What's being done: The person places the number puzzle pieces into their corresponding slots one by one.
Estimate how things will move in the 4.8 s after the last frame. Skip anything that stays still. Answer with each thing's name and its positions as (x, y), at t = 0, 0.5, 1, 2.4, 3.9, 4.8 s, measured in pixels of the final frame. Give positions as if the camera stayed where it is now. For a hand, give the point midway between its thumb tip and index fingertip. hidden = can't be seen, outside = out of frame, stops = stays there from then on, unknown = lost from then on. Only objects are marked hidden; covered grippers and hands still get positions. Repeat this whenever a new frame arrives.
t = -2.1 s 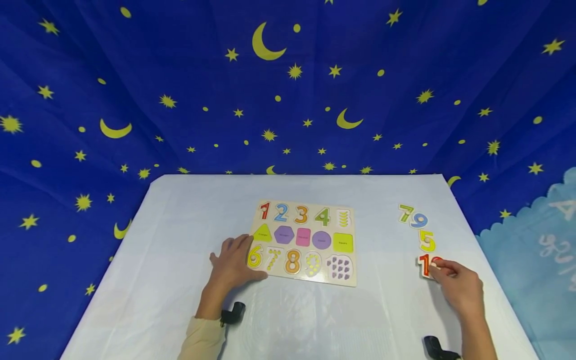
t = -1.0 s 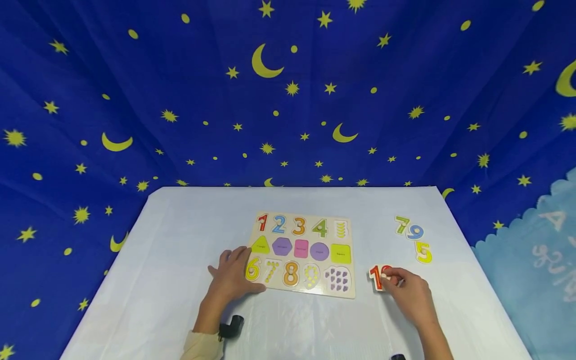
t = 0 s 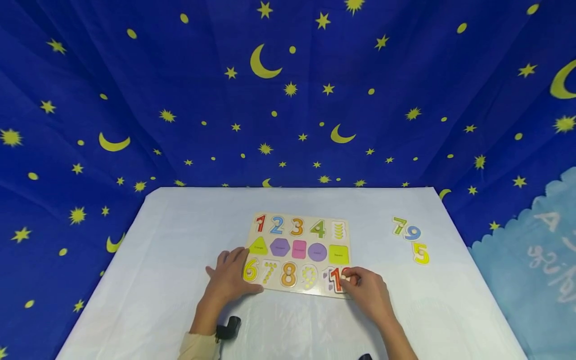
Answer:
right hand: (340, 280) (333, 280) (335, 278) (411, 260) (418, 252) (420, 255)

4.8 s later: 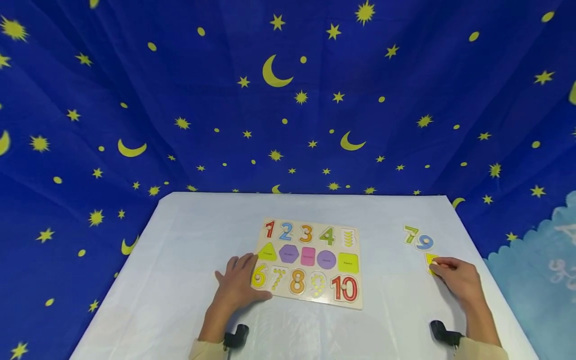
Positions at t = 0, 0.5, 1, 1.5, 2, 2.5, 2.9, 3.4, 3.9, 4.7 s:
yellow number 5 puzzle piece: (433, 264) (432, 263) (419, 260) (401, 254) (385, 247) (371, 240) (353, 238) (347, 238) stops
right hand: (433, 264) (432, 264) (420, 260) (402, 254) (385, 247) (370, 239) (354, 236) (346, 237) (364, 232) (398, 231)

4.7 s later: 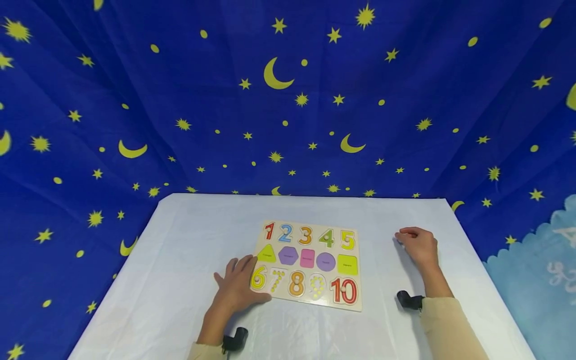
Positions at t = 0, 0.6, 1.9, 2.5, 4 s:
green number 7 puzzle piece: (410, 236) (409, 235) (407, 236) (383, 239) (339, 253)
right hand: (398, 233) (409, 233) (409, 235) (385, 238) (338, 252)

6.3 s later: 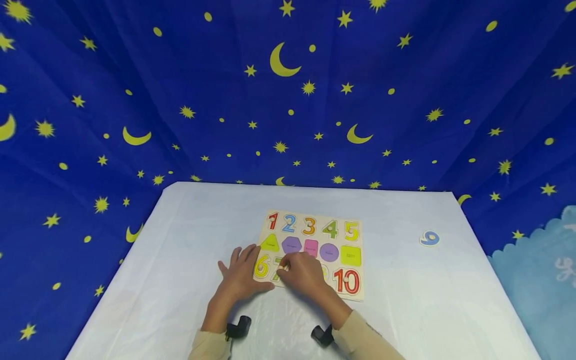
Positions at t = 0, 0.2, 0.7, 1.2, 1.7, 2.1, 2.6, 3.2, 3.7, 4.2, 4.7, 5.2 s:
right hand: (277, 270) (277, 271) (292, 262) (317, 254) (335, 253) (349, 250) (370, 246) (392, 246) (409, 245) (422, 238) (432, 235) (431, 238)

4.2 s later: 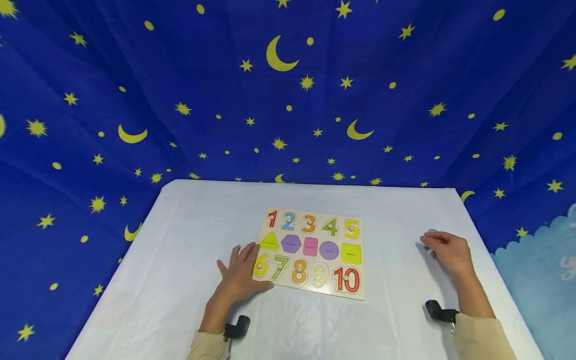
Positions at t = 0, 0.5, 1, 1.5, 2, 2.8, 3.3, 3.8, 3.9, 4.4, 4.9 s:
blue number 9 puzzle piece: (432, 234) (430, 236) (430, 236) (426, 238) (416, 237) (389, 237) (375, 243) (359, 250) (356, 250) (338, 258) (326, 267)
right hand: (424, 236) (434, 233) (432, 236) (429, 236) (420, 235) (392, 234) (377, 241) (360, 248) (356, 249) (339, 257) (325, 267)

